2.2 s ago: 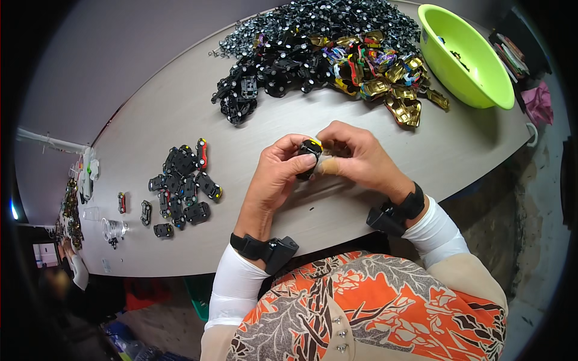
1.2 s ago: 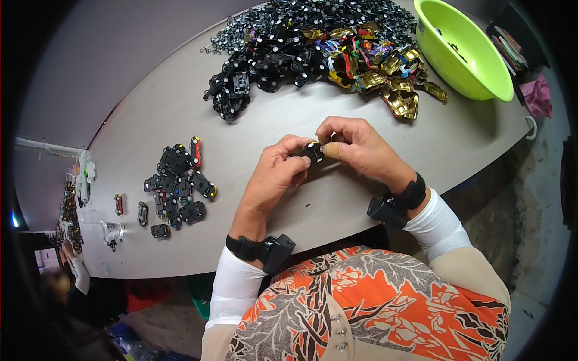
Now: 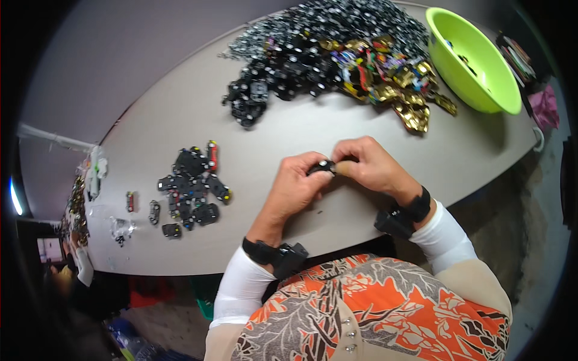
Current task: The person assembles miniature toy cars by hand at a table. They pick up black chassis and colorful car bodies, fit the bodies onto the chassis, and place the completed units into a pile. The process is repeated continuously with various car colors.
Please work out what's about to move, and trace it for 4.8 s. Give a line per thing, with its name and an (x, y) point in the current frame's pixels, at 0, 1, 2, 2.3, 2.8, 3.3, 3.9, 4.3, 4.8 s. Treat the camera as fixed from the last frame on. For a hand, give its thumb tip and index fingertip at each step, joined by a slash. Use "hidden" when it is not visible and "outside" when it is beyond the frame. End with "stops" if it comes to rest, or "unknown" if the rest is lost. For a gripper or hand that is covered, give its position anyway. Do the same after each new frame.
black toy car with yellow trim: (322, 168) (196, 162) stops
black toy car chassis: hidden hidden (293, 151) (292, 152) (284, 150) (308, 154) (316, 165) (314, 155) (308, 151)
blue and gold car body: hidden hidden (332, 140) (326, 154) (316, 156) (341, 134) (331, 150) (328, 150) (333, 141)
yellow, black and gold car body: hidden hidden (361, 151) (363, 145) (366, 135) stops
left hand: (329, 174)/(333, 171) (257, 97)/(251, 85) (296, 154)/(285, 147) (297, 154)/(291, 138) (303, 150)/(294, 144) (303, 143)/(315, 136) (323, 174)/(322, 150) (313, 157)/(305, 130) (301, 150)/(302, 131)
right hand: (338, 169)/(334, 167) (376, 112)/(372, 102) (357, 133)/(355, 126) (336, 150)/(337, 136) (331, 167)/(327, 135) (337, 142)/(339, 122) (336, 155)/(330, 136) (332, 157)/(327, 139) (335, 148)/(336, 126)

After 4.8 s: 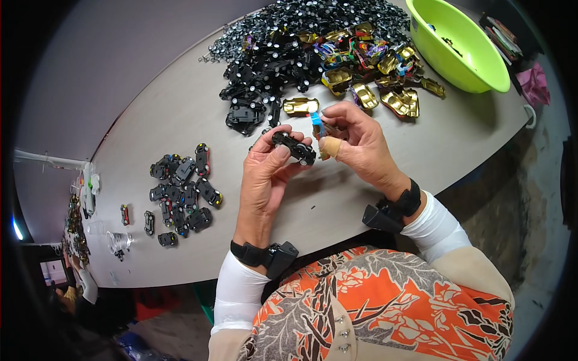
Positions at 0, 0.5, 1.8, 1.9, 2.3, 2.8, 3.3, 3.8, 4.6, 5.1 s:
black toy car chassis: (294, 147) (297, 147) (309, 151) (310, 150) (311, 150) (307, 153) (301, 161) (306, 165) (300, 158) (307, 164)
blue and gold car body: (320, 134) (317, 137) (310, 147) (311, 146) (311, 146) (320, 153) (308, 152) (310, 159) hidden hidden
left hand: (287, 146)/(287, 128) (290, 147)/(289, 127) (306, 151)/(306, 126) (305, 150)/(306, 127) (302, 150)/(305, 128) (311, 160)/(309, 141) (311, 164)/(309, 153) (316, 171)/(315, 163) (302, 151)/(302, 137) (315, 170)/(317, 160)
right hand: (322, 141)/(321, 119) (320, 143)/(319, 121) (319, 159)/(313, 142) (319, 158)/(312, 141) (319, 158)/(313, 143) (310, 168)/(316, 145) (334, 152)/(332, 152) (323, 164)/(319, 161) (329, 168)/(321, 163) (334, 161)/(330, 160)

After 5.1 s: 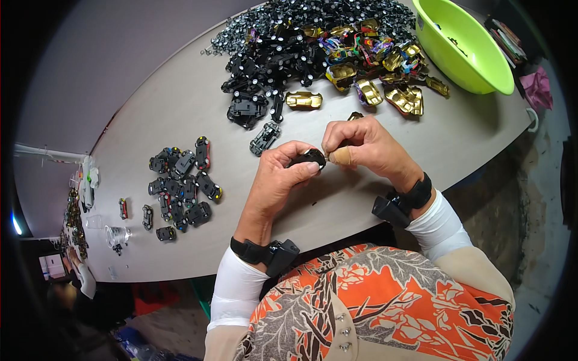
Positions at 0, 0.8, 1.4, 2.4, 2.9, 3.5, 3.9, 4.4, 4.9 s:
black toy car chassis: (309, 160) (219, 162) (181, 162) stops
black toy car chassis: (265, 138) (265, 138) (266, 137) (279, 143) (290, 149) (284, 142) (278, 141) (283, 142) (288, 147)
red, yellow and gold car body: (303, 100) (303, 100) (307, 153) (295, 144) (291, 144) (287, 137) (302, 126) (290, 132) (289, 139)
left hand: (317, 166)/(318, 156) (226, 167)/(225, 156) (266, 147)/(257, 131) (288, 154)/(287, 142) (287, 150)/(288, 142) (291, 149)/(286, 138) (275, 142)/(272, 118) (281, 146)/(279, 121) (291, 149)/(283, 122)
right hand: (336, 157)/(332, 156) (319, 131)/(311, 124) (324, 148)/(313, 142) (300, 139)/(301, 120) (308, 144)/(302, 135) (302, 147)/(300, 137) (306, 132)/(308, 109) (301, 146)/(297, 125) (302, 152)/(286, 132)

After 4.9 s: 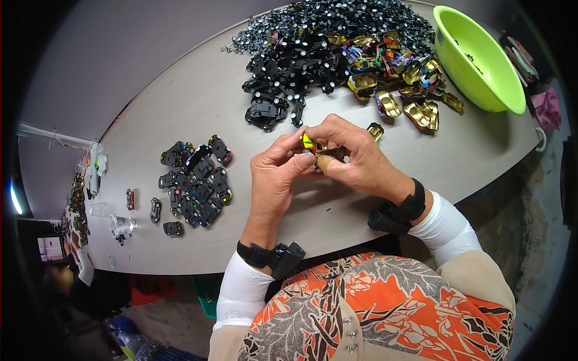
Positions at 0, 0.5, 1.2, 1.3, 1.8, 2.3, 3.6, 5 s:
black toy car chassis: (310, 152) (306, 157) (316, 165) (316, 167) (297, 158) (315, 164) (236, 147) (226, 150)
red, yellow and gold car body: (310, 144) (313, 144) (321, 157) (321, 158) (319, 157) (317, 154) (239, 142) hidden
black toy car chassis: (297, 112) (297, 112) (297, 112) (297, 112) (297, 112) (297, 112) (297, 112) (301, 140)
yellow, black and gold car body: (373, 133) (373, 133) (373, 133) (373, 133) (373, 133) hidden (358, 147) (313, 150)
left hand: (310, 154)/(304, 127) (314, 157)/(315, 141) (325, 174)/(325, 167) (324, 174)/(324, 168) (301, 150)/(298, 136) (322, 167)/(326, 156) (244, 155)/(244, 145) (309, 141)/(309, 124)
right hand: (321, 158)/(308, 137) (328, 151)/(323, 140) (333, 163)/(327, 160) (333, 162)/(327, 159) (337, 145)/(330, 138) (341, 162)/(336, 157) (351, 140)/(343, 131) (331, 166)/(326, 147)

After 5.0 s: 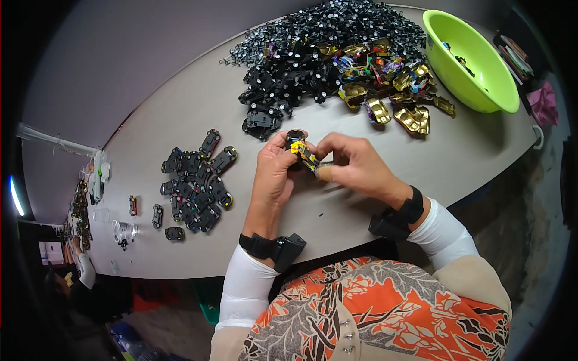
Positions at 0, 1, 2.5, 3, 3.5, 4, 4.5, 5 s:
black toy car chassis: (294, 148) (311, 152) (321, 153) (324, 154) (320, 159) (323, 163) (324, 162) (313, 155)
yellow, black and gold car body: (305, 157) (328, 150) (325, 144) (324, 145) (326, 147) (327, 155) stops
left hand: (303, 149)/(302, 133) (316, 146)/(315, 135) (321, 155)/(317, 130) (323, 155)/(322, 134) (325, 161)/(327, 138) (334, 172)/(335, 163) (328, 169)/(334, 158) (316, 152)/(313, 142)
right hand: (324, 173)/(319, 155) (332, 155)/(327, 140) (335, 158)/(326, 137) (333, 157)/(326, 140) (340, 142)/(337, 138) (344, 161)/(339, 159) (343, 152)/(338, 148) (340, 161)/(336, 156)

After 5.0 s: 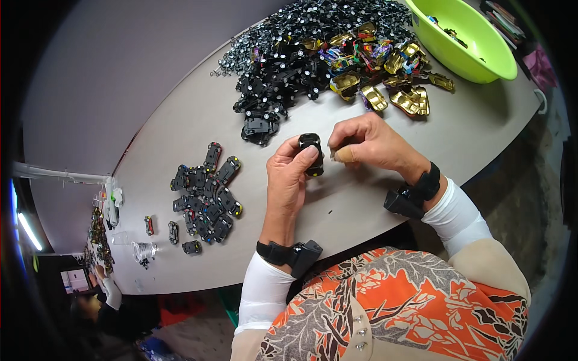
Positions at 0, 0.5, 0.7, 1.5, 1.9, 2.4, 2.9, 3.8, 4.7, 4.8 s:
black toy car chassis: (312, 154) (324, 166) (323, 167) hidden hidden hidden hidden hidden hidden hidden
black toy car chassis: (259, 126) (259, 126) (259, 126) (259, 126) (260, 135) (306, 152) (301, 151) (310, 153) stops
teal, white and gold car body: hidden hidden hidden hidden hidden (321, 151) (320, 148) (326, 139) (320, 139) (320, 139)
left hand: (314, 150)/(311, 141) (333, 167)/(332, 158) (334, 170)/(336, 160) (218, 148)/(208, 134) (263, 138)/(256, 126) (308, 151)/(298, 145) (302, 148)/(299, 134) (308, 156)/(305, 134) (309, 153)/(300, 135) (310, 152)/(300, 135)
right hand: (340, 156)/(334, 151) (344, 163)/(341, 157) (341, 165)/(337, 158) (369, 99)/(366, 95) (375, 96)/(371, 87) (329, 149)/(329, 142) (326, 148)/(320, 141) (330, 141)/(324, 123) (328, 148)/(328, 137) (328, 148)/(328, 136)

